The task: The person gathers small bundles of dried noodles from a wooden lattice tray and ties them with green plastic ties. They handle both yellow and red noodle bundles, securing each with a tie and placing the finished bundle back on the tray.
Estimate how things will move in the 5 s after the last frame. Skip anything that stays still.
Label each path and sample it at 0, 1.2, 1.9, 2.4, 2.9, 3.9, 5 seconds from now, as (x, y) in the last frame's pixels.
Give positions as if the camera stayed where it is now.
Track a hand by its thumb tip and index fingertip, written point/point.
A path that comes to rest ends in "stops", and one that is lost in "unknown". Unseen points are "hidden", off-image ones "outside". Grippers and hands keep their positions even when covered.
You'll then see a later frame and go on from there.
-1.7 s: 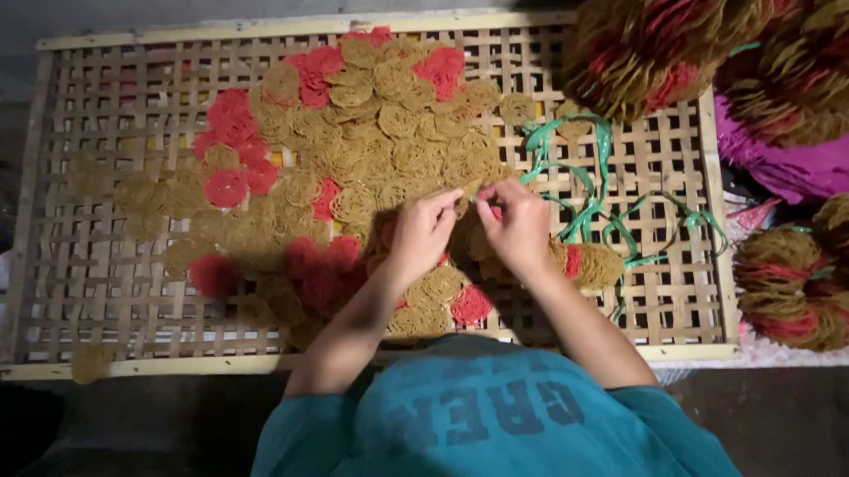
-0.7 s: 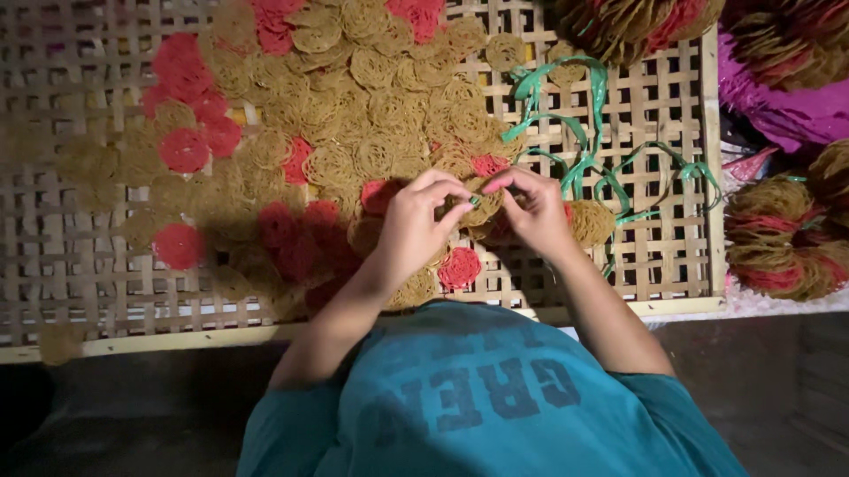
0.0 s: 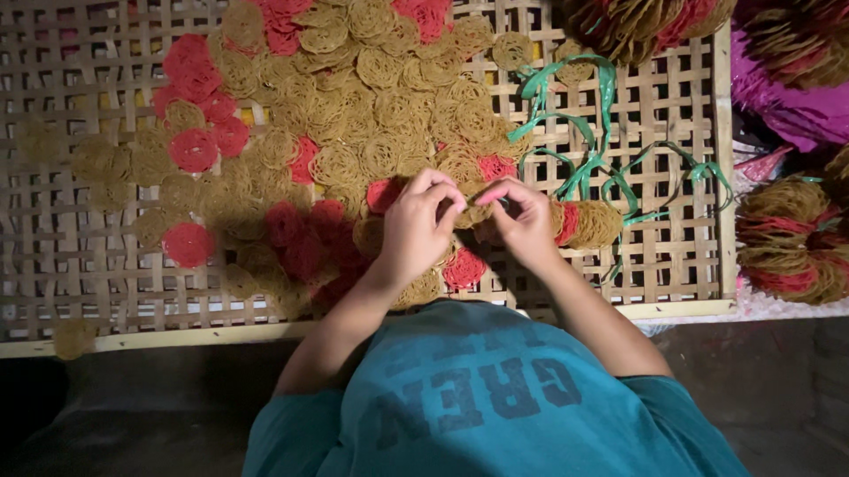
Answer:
green plastic tie: (467, 204) (405, 184) (396, 184) (403, 180) (437, 175) (470, 136) (436, 194)
strung bundle of yellow and red noodle discs: (557, 223) (533, 214) (526, 216) (530, 217) (538, 221) (547, 225) (547, 225)
yellow noodle disc: (475, 207) (457, 208) (449, 208) (453, 208) hidden hidden hidden
left hand: (457, 204)/(455, 201) (437, 196)/(452, 189) (434, 196)/(453, 189) (440, 194)/(454, 186) (460, 208)/(463, 201) (441, 218)/(439, 201) (423, 201)/(413, 192)
right hand: (491, 201)/(482, 202) (513, 221)/(486, 209) (507, 222)/(477, 206) (510, 224)/(484, 211) (472, 204)/(469, 184) (469, 156)/(461, 158) (439, 193)/(441, 184)

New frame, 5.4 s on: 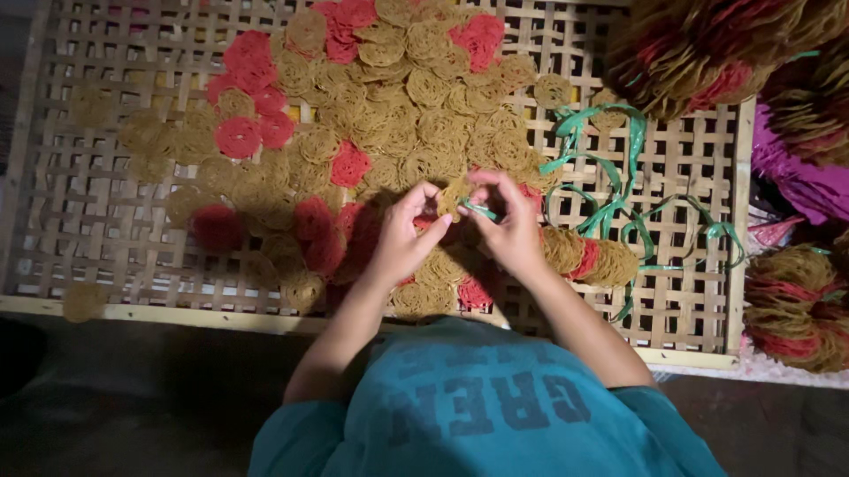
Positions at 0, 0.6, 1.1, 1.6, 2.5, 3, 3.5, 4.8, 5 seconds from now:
green plastic tie: (478, 209) (492, 213) (474, 215) (475, 228) (459, 202) (456, 204) (476, 213) (416, 210) (416, 210)
strung bundle of yellow and red noodle discs: (564, 253) (564, 253) (552, 248) (558, 259) (558, 259) (558, 259) (558, 259) (542, 249) (542, 249)
yellow noodle disc: (452, 196) (469, 211) (488, 233) hidden hidden hidden hidden hidden hidden
yellow noodle disc: hidden hidden hidden hidden (407, 173) (445, 192) (453, 208) (463, 229) (462, 232)
left hand: (449, 218)/(443, 209) (455, 212)/(463, 200) (459, 204)/(456, 198) (471, 224)/(456, 206) (383, 171)/(393, 162) (438, 206)/(439, 179) (440, 208)/(450, 192) (387, 181)/(386, 178) (385, 181)/(382, 178)
right hand: (469, 208)/(472, 176) (473, 215)/(476, 194) (513, 219)/(500, 207) (483, 233)/(477, 217) (466, 208)/(463, 202) (460, 209)/(464, 202) (462, 212)/(470, 206) (521, 273)/(499, 236) (523, 270)/(500, 237)

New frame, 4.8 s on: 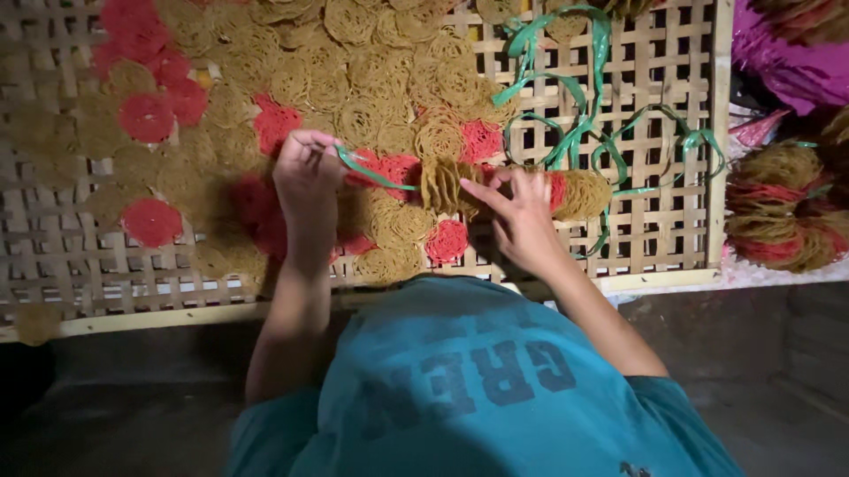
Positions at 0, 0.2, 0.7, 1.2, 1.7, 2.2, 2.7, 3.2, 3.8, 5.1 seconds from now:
green plastic tie: (371, 174) (372, 173) (373, 176) (459, 186) (438, 191) (446, 172) (418, 164) (431, 157) (458, 168) (433, 172)
strung bundle of yellow and red noodle discs: (515, 191) (514, 191) (515, 192) (516, 211) stops
yellow noodle disc: hidden hidden hidden hidden hidden (326, 110) (321, 101) (366, 156) (412, 212) hidden
left hand: (333, 148)/(330, 145) (330, 148)/(326, 145) (335, 152)/(333, 146) (434, 177)/(433, 168) (432, 194)/(411, 167) (297, 121)/(293, 101) (300, 115)/(298, 101) (428, 243)/(414, 208) (406, 220)/(409, 196) (353, 180)/(346, 152)
right hand: (500, 219)/(468, 184) (501, 215)/(470, 186) (501, 215)/(463, 189) (451, 200)/(448, 152) (448, 195)/(443, 186) (455, 171)/(447, 164) (427, 163)/(424, 157) (437, 156)/(435, 150) (464, 167)/(457, 164) (442, 173)/(434, 166)

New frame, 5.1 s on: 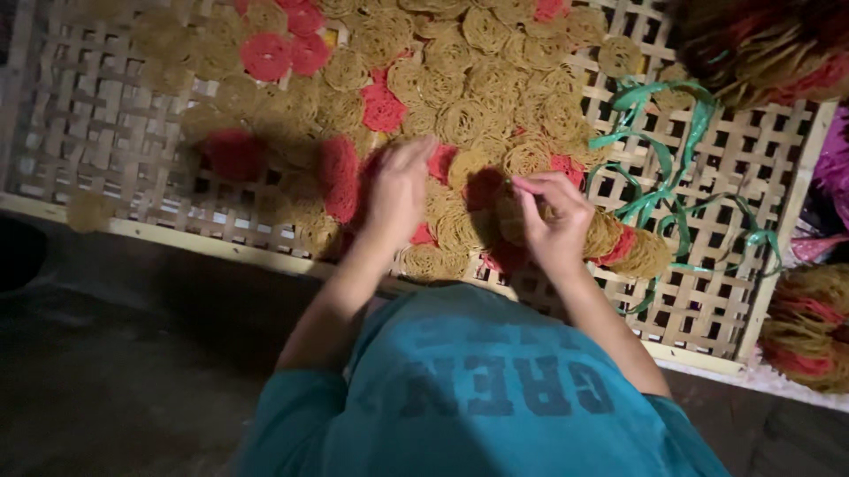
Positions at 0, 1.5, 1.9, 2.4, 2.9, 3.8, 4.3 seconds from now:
green plastic tie: (512, 184) (503, 178) (484, 191) (497, 216) (479, 201) (494, 185) (519, 176)
yellow noodle disc: hidden (481, 179) (499, 195) hidden hidden hidden hidden
red noodle disc: hidden (330, 162) (330, 162) (330, 162) (339, 146) (490, 183) (522, 175)
left hand: (429, 167)/(433, 139) (474, 184)/(477, 175) (474, 178)/(467, 172) (490, 206)/(471, 192) (370, 165)/(337, 125) (465, 192)/(476, 170) (502, 180)/(506, 173)
right hand: (520, 188)/(516, 179) (492, 178)/(505, 148) (516, 203)/(512, 194) (489, 216)/(491, 199) (487, 204)/(486, 197) (497, 189)/(499, 180) (528, 182)/(531, 177)

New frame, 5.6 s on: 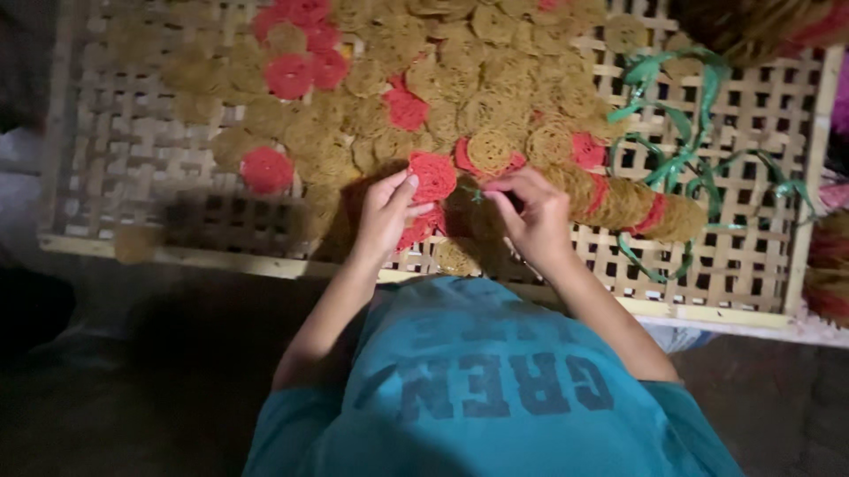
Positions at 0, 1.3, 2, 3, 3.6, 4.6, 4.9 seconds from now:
green plastic tie: (478, 195) (500, 196) (501, 210) (527, 204) (537, 209) (510, 179) (489, 164)
strung bundle of yellow and red noodle discs: (604, 201) (604, 201) (604, 201) (615, 215) (619, 218) stops
red noodle disc: (431, 176) (486, 196) (513, 199) (539, 197) hidden hidden hidden
yellow noodle disc: hidden hidden hidden hidden hidden (453, 108) (482, 157)
left hand: (411, 178)/(426, 169) (469, 199)/(481, 184) (495, 190)/(506, 181) (525, 193)/(520, 187) (529, 202)/(522, 197) (433, 117)/(435, 107) (463, 166)/(460, 152)
right hand: (492, 194)/(490, 187) (495, 200)/(500, 176) (530, 211)/(528, 201) (520, 213)/(541, 177) (525, 221)/(545, 178) (526, 183)/(522, 173) (504, 173)/(503, 161)

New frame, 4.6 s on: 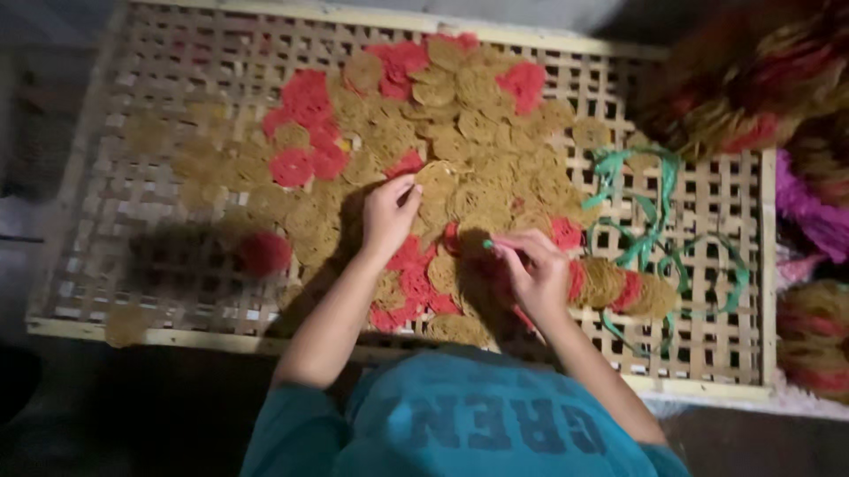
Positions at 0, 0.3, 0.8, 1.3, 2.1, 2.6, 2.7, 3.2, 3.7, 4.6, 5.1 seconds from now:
green plastic tie: (488, 244) (469, 231) (478, 234) (480, 238) (493, 245) (503, 233) (512, 233) (512, 244) (472, 242) (482, 245) (506, 249)
yellow noodle disc: (436, 183) (463, 224) (475, 231) (479, 228) (508, 267) hidden hidden hidden hidden hidden hidden
yellow noodle disc: hidden hidden hidden hidden hidden hidden hidden (400, 224) (475, 230) (483, 254) hidden
left hand: (419, 190)/(421, 182) (446, 232)/(444, 220) (461, 239)/(458, 224) (467, 240)/(468, 222) (481, 228)/(488, 226) (492, 226)/(490, 217) (463, 212)/(465, 199) (401, 221)/(403, 204) (459, 243)/(465, 226) (474, 245)/(476, 237) (500, 253)/(493, 240)
right hand: (502, 247)/(498, 238) (482, 238)/(481, 228) (482, 242)/(485, 232) (484, 242)/(485, 233) (529, 275)/(521, 257) (509, 238)/(512, 233) (519, 233)/(518, 230) (518, 245)/(516, 240) (480, 250)/(479, 238) (497, 255)/(493, 237) (501, 268)/(513, 239)

